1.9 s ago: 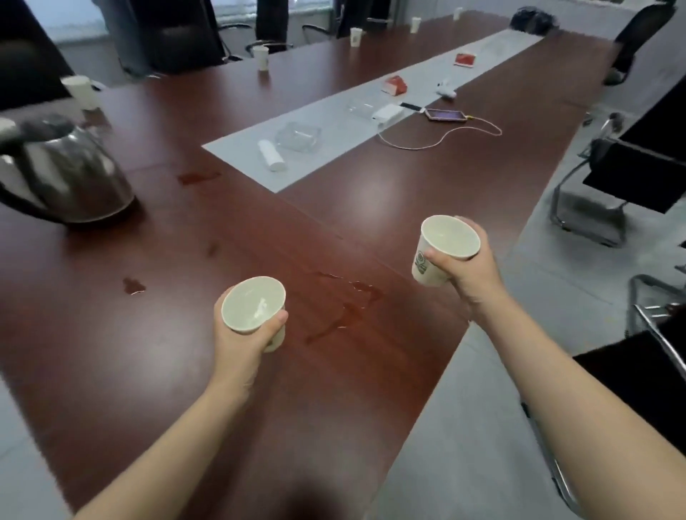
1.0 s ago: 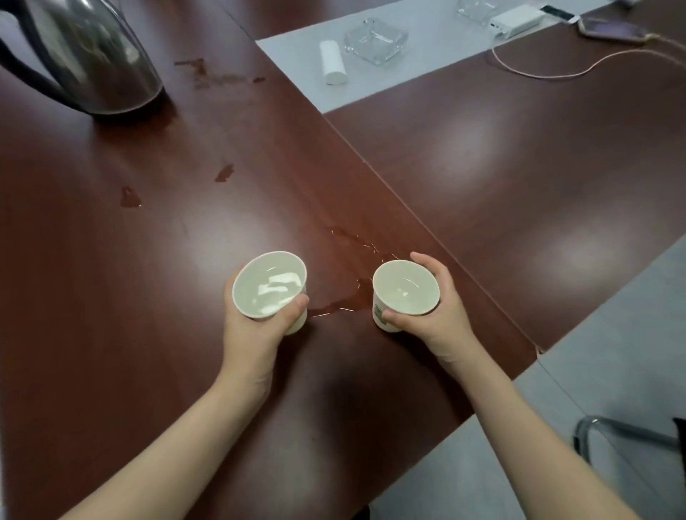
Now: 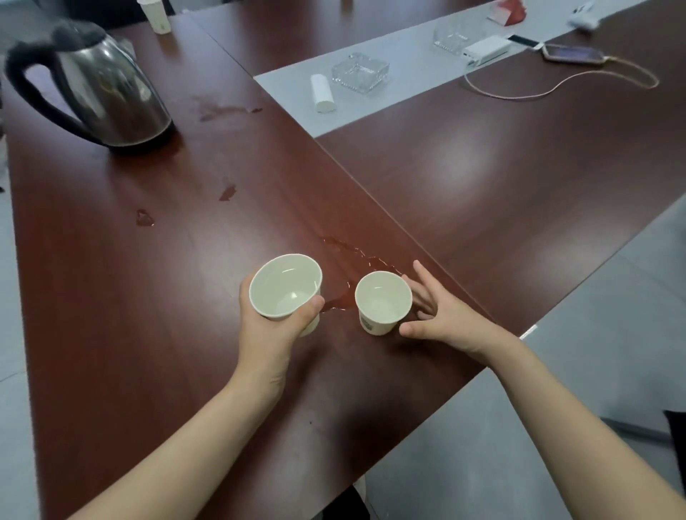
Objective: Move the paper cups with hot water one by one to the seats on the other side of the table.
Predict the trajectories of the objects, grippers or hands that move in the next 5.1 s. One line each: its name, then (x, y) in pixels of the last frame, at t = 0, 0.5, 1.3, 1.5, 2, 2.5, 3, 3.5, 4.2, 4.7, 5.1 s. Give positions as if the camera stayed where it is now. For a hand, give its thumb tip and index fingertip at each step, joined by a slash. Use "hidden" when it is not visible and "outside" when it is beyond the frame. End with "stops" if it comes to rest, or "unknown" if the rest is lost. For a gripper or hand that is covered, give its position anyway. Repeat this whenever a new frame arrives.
white paper cup with green print: (287, 291) (317, 190) (606, 214) (674, 187) outside (631, 96) (589, 120) (582, 133) (598, 126) (598, 126) hidden
left hand: (322, 305)/(278, 265) (371, 229)/(315, 157) (604, 140)/(595, 155) (662, 131)/(661, 139) outside (609, 83)/(618, 76) (573, 110)/(577, 103) (566, 126)/(568, 121) (599, 88)/(573, 91) (574, 161)/(549, 159) (506, 357)/(473, 348)
right hand: (390, 343)/(407, 265) (472, 110)/(438, 111) (646, 181)/(595, 184) outside/(650, 163) outside (627, 91)/(611, 94) (592, 114)/(569, 115) (585, 126)/(562, 127) (625, 71)/(605, 55) (587, 149)/(544, 137) (524, 287)/(461, 268)

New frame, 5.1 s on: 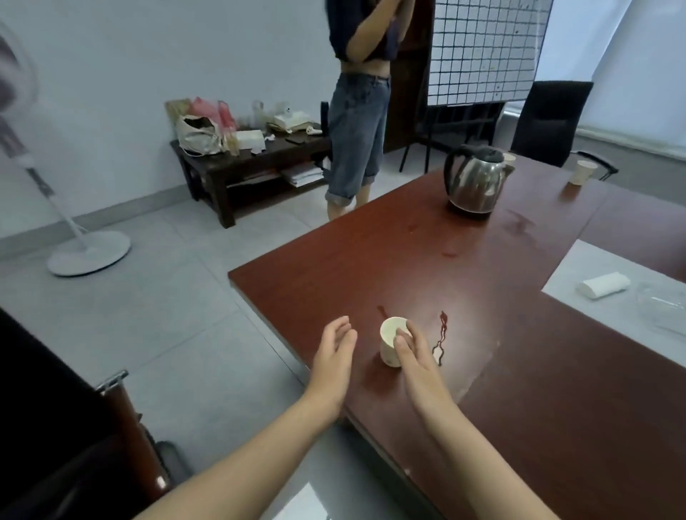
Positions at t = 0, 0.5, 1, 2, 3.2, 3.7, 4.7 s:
left hand: (353, 330)/(354, 315) (235, 259)/(236, 254) (205, 206)/(206, 208) (225, 146)/(232, 149) (373, 124)/(377, 127) (435, 135)/(440, 139) (485, 167)/(499, 170)
right hand: (395, 336)/(403, 318) (274, 259)/(290, 252) (244, 208)/(255, 210) (251, 155)/(266, 164) (375, 130)/(385, 146) (431, 146)/(438, 163) (480, 172)/(488, 185)

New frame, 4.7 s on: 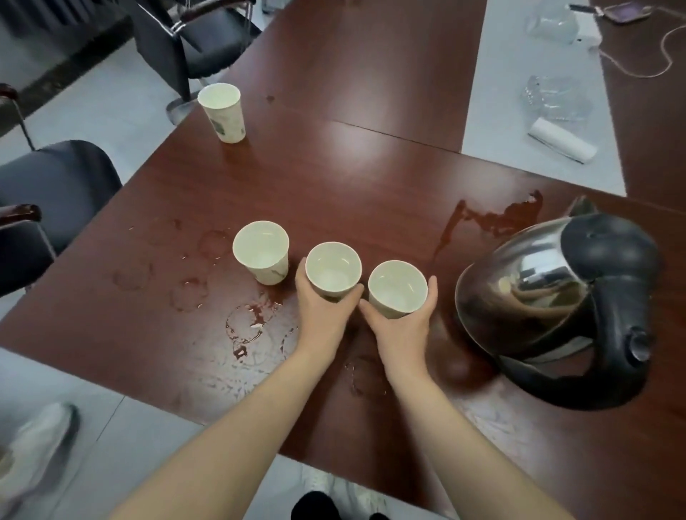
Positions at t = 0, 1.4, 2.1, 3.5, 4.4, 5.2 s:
left hand: (368, 287)/(315, 258) (364, 285)/(322, 249) (366, 280)/(327, 237) unknown
right hand: (357, 303)/(430, 274) (365, 293)/(406, 263) (372, 295)/(418, 263) unknown

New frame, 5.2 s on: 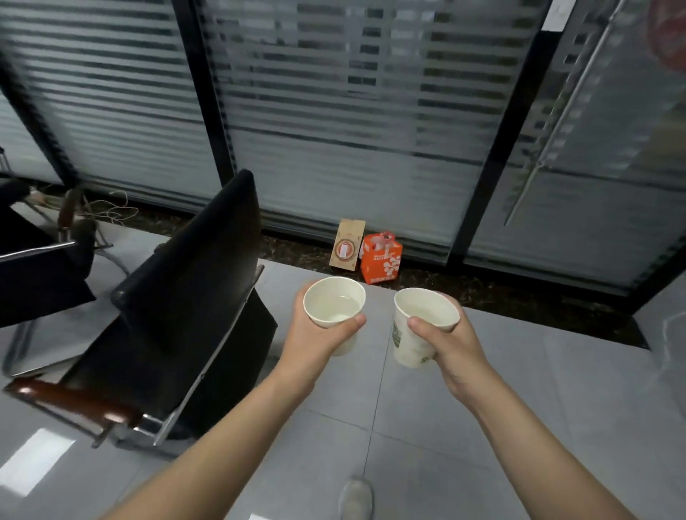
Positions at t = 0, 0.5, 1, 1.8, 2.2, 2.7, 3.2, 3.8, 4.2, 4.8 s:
white paper cup with green print: (334, 310) (327, 176) (298, 127) (178, 81) (125, 69) (49, 59) outside outside outside outside
white paper cup with green print: (422, 325) (375, 175) (326, 129) (204, 91) (148, 88) (69, 78) outside outside outside outside
left hand: (368, 319)/(330, 283) (347, 179)/(322, 177) (309, 139)/(288, 134) (186, 102)/(167, 95) (133, 88)/(112, 90) (56, 80)/(32, 84) outside outside outside outside
right hand: (404, 328)/(418, 293) (368, 173)/(369, 165) (324, 128)/(320, 127) (201, 87)/(195, 89) (146, 84)/(138, 87) (67, 74)/(58, 77) outside outside outside outside

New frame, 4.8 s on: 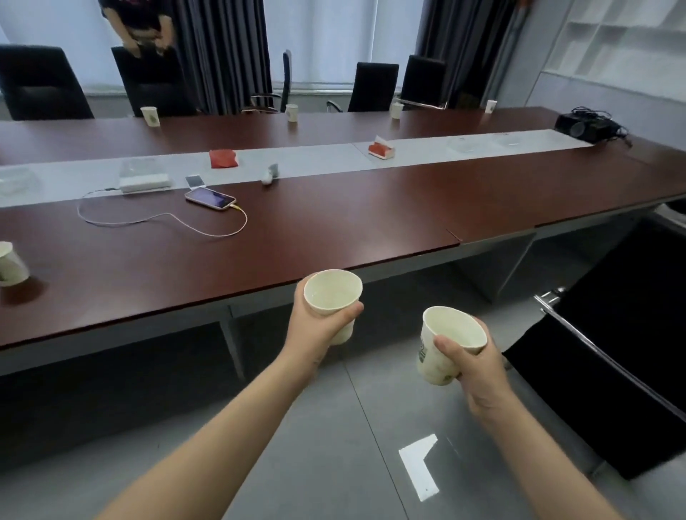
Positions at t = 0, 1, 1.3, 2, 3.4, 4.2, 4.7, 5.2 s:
white paper cup with green print: (333, 300) (324, 190) (322, 195) (323, 213) stops
white paper cup with green print: (449, 344) (373, 192) (362, 197) (363, 204) (457, 191) (517, 180) (513, 182) (508, 192)
left hand: (365, 307)/(327, 273) (339, 191)/(319, 180) (337, 195)/(318, 185) (335, 218)/(314, 206) (447, 175)/(459, 181) (513, 153)/(522, 167) (509, 166)/(516, 171) (503, 178)/(509, 180)
right hand: (433, 348)/(447, 315) (364, 181)/(371, 177) (351, 188)/(359, 182) (354, 193)/(361, 191) (451, 175)/(459, 175) (531, 159)/(521, 161) (525, 167)/(517, 165) (518, 179)/(511, 177)

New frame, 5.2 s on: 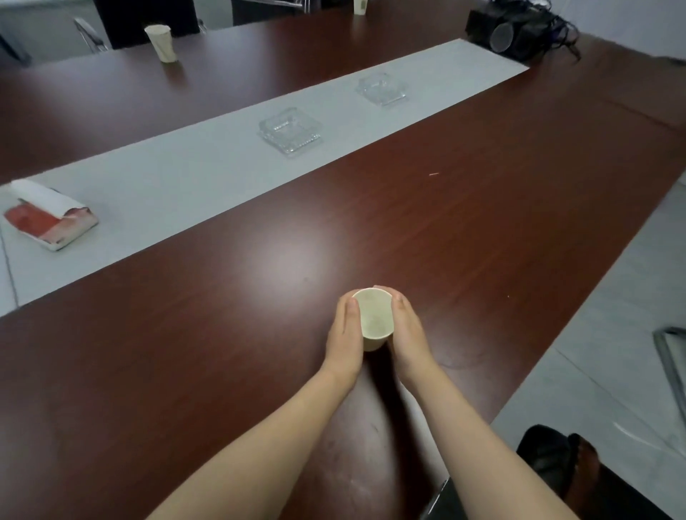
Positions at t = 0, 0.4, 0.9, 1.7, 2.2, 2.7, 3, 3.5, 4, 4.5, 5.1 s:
left hand: (350, 300)/(368, 299) (348, 303)/(366, 301) (327, 323)/(328, 313) unknown
right hand: (389, 296)/(371, 292) (390, 298)/(376, 292) (401, 308)/(395, 310) outside unknown

